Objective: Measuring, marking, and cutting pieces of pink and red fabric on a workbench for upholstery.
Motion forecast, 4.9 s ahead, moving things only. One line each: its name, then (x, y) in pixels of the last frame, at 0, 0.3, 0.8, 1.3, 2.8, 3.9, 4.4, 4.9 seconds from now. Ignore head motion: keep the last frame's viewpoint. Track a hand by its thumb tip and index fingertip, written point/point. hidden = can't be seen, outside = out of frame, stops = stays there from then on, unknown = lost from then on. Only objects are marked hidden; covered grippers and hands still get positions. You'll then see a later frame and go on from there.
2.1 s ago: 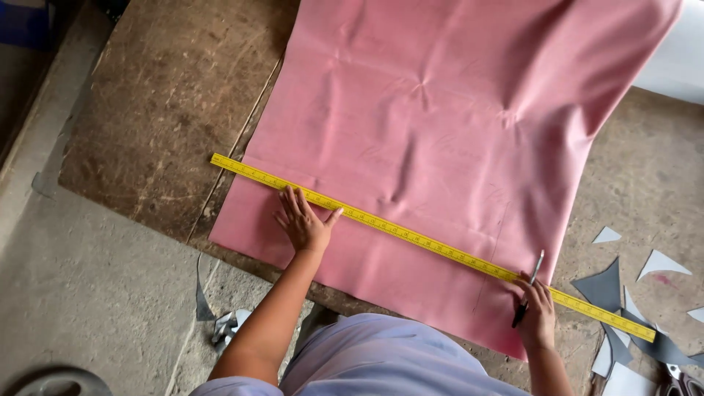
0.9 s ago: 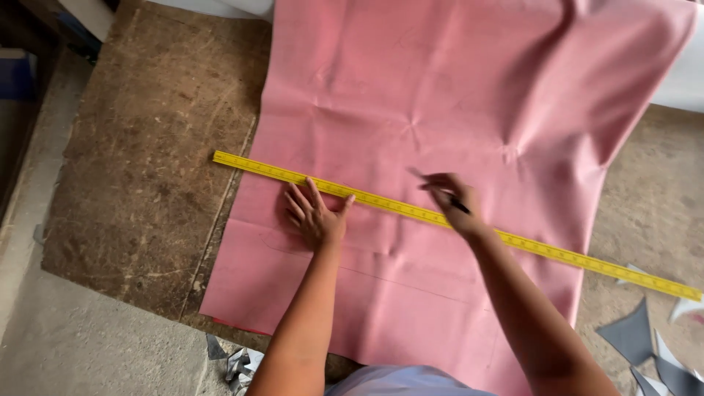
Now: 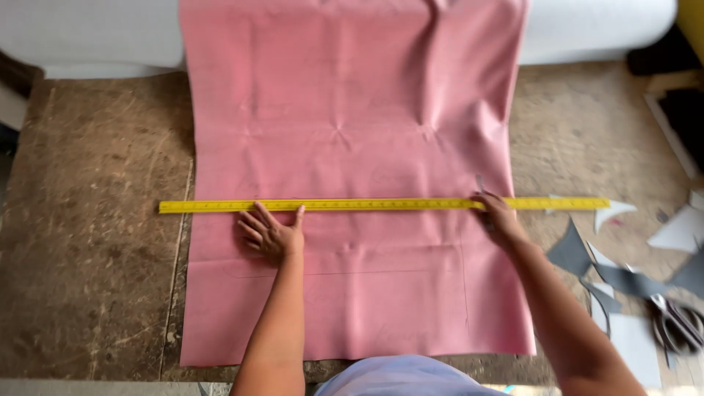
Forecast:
long yellow ruler: (385, 205) (410, 235) (678, 255) stops
silver and black pen: (484, 201) (491, 238) (640, 337) (540, 239) stops
large dark-handled scissors: (667, 314) (667, 314) (667, 314) (679, 299) (501, 387) (494, 339) (492, 298) (487, 253)
large pink fabric sheet: (352, 171) (352, 171) (352, 171) (352, 171) (369, 196) (369, 192) stops
left hand: (303, 211)/(254, 204) (299, 222)/(256, 217) (402, 267)/(389, 240) (496, 345)/(491, 305) (474, 342)/(477, 334) (483, 347)/(481, 346) (492, 354)/(489, 351) (493, 360)/(496, 356)
right hand: (473, 209)/(471, 199) (471, 251)/(482, 243) (648, 316)/(662, 320) (674, 304)/(674, 278) (493, 379)/(486, 386) (487, 329)/(488, 345) (480, 281)/(481, 299) (477, 241)/(470, 243)

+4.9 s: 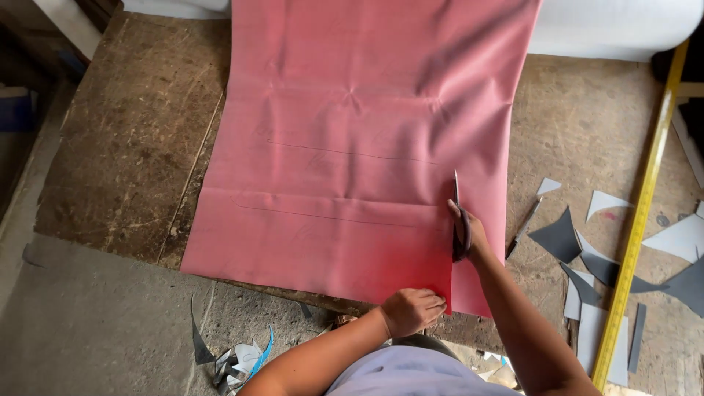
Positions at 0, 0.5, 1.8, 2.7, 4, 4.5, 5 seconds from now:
large dark-handled scissors: (459, 217) (463, 203) (487, 163) (394, 154) (222, 128) (339, 205) (451, 278)
large pink fabric sheet: (357, 132) (367, 133) (393, 109) (363, 99) (318, 56) (397, 154) (397, 154)
creased pink and red fabric strip: hidden hidden hidden hidden hidden (398, 111) (320, 156)
smooth pink and red fabric strip: hidden hidden hidden hidden hidden (451, 74) (388, 133)
left hand: (440, 311)/(444, 308) (439, 302)/(429, 298) (452, 200)/(451, 203) (450, 217)/(453, 215) (430, 215)/(433, 214) (373, 1)/outside (377, 222)/(365, 199)
right hand: (449, 202)/(447, 210) (456, 190)/(458, 211) (483, 173)/(481, 174) (385, 166)/(392, 165) (214, 139)/(225, 131) unknown

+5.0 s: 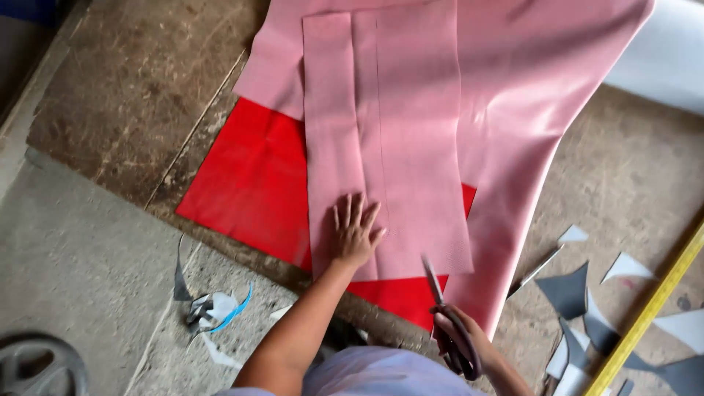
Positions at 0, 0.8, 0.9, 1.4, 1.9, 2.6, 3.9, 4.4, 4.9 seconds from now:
large dark-handled scissors: (447, 316) (386, 367) (382, 368) (367, 362) (365, 360) (362, 333) (365, 357) (360, 318) (365, 283)
creased pink and red fabric strip: (341, 143) (333, 180) (330, 182) (327, 193) (321, 196) (316, 212) (300, 242) (308, 242) (308, 245)
smooth pink and red fabric strip: (424, 137) (423, 169) (422, 171) (418, 185) (417, 185) (411, 194) (402, 216) (406, 222) (405, 222)
left hand: (384, 230)/(378, 203) (366, 312)/(373, 300) (365, 311)/(370, 307) (353, 320)/(358, 319) (350, 324)/(353, 322) (341, 340)/(340, 339) (315, 343)/(321, 335) (332, 374)/(335, 362) (327, 374)/(327, 374)
right hand: (440, 315)/(433, 317) (381, 362)/(373, 369) (374, 359)/(369, 369) (356, 351)/(358, 365) (355, 351)/(356, 359) (356, 321)/(356, 336) (357, 337)/(352, 353) (351, 301)/(363, 321) (354, 301)/(355, 275)

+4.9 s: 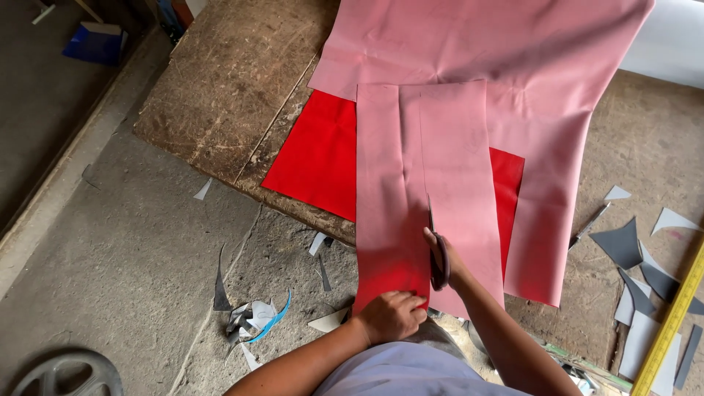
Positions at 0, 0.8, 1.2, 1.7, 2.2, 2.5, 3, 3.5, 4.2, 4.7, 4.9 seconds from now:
large dark-handled scissors: (436, 242) (438, 214) (432, 198) (427, 161) (423, 127) (421, 121) (417, 108) (504, 131) (593, 255) stops
creased pink and red fabric strip: (392, 198) (392, 176) (389, 178) (388, 176) (388, 176) (389, 176) (388, 178) (372, 173) (444, 210) (404, 233) (374, 250)
left hand: (418, 313)/(418, 314) (428, 271)/(439, 259) (425, 273)/(440, 261) (426, 269)/(435, 261) (429, 269)/(438, 259) (428, 271)/(437, 260) (426, 270)/(436, 262) (413, 242)/(411, 246) (405, 229)/(407, 194) (376, 282)/(368, 248) (346, 270)/(343, 261)
right hand: (426, 260)/(426, 236) (428, 200)/(434, 224) (425, 186)/(428, 202) (418, 149)/(423, 165) (413, 115)/(420, 133) (413, 109)/(419, 127) (408, 97)/(416, 115) (492, 114)/(504, 122) (514, 215)/(504, 218) (456, 238)/(462, 225) (433, 249)/(425, 239)

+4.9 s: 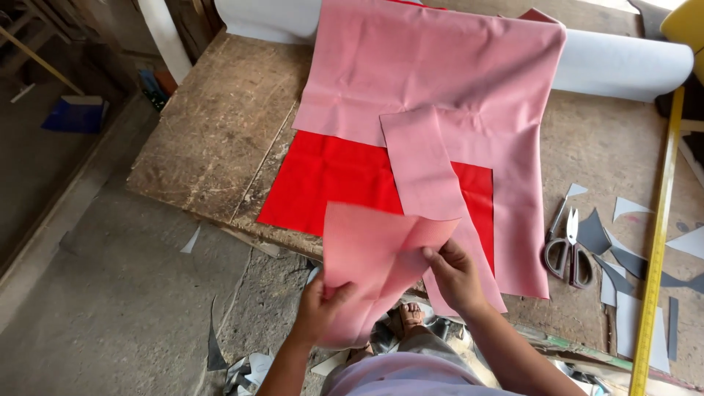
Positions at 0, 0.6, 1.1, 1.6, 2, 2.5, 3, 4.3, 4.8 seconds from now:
large dark-handled scissors: (570, 249) (570, 249) (570, 249) (570, 249) (570, 249) (563, 246) (586, 254) (537, 276) (421, 339)
creased pink and red fabric strip: (374, 264) (362, 301) (354, 309) (384, 308) (437, 286) (514, 302) (511, 316) (485, 303) (360, 271)
left hand: (351, 287)/(345, 281) (349, 275)/(368, 269) (327, 288)/(332, 286) (360, 280)/(364, 278) (407, 252)/(411, 248) (505, 261)/(505, 261) (514, 272)/(513, 271) (487, 266)/(486, 265) unknown
right hand: (428, 254)/(420, 246) (356, 300)/(371, 296) (375, 286)/(378, 276) (404, 282)/(411, 285) (459, 271)/(467, 276) (535, 262)/(562, 249) (574, 259)/(573, 251) (511, 295)/(519, 260) (410, 351)/(382, 329)

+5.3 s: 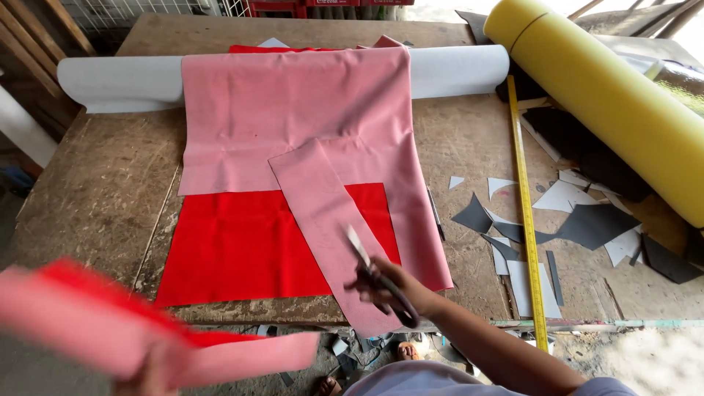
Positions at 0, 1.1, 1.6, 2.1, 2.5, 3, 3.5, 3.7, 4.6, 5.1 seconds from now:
large dark-handled scissors: (377, 277) (416, 277) (420, 284) (391, 313) (374, 322) (406, 297) (655, 169) (587, 162) (403, 284) (401, 303)
creased pink and red fabric strip: (148, 335) (364, 310) (364, 314) (340, 345) (326, 366) (371, 331) (572, 196) (543, 213) stops
smooth pink and red fabric strip: (332, 231) (332, 231) (332, 231) (332, 231) (332, 231) (332, 231) (341, 233) (339, 230) (345, 284) (336, 287)
left hand: (167, 338)/(146, 346) (356, 302)/(343, 301) (354, 316)/(341, 298) (320, 306)/(325, 304) (320, 319)/(326, 319) (366, 298)/(369, 283) (349, 320)/(374, 305) (364, 311)/(369, 297) (347, 318)/(338, 281) (363, 346)/(346, 299)
right hand: (371, 296)/(358, 271) (386, 294)/(402, 268) (389, 298)/(406, 275) (377, 340)/(381, 295) (367, 351)/(369, 308) (395, 328)/(395, 295) (677, 118)/(666, 113) (576, 158)/(562, 160) (366, 292)/(383, 268) (362, 336)/(386, 280)

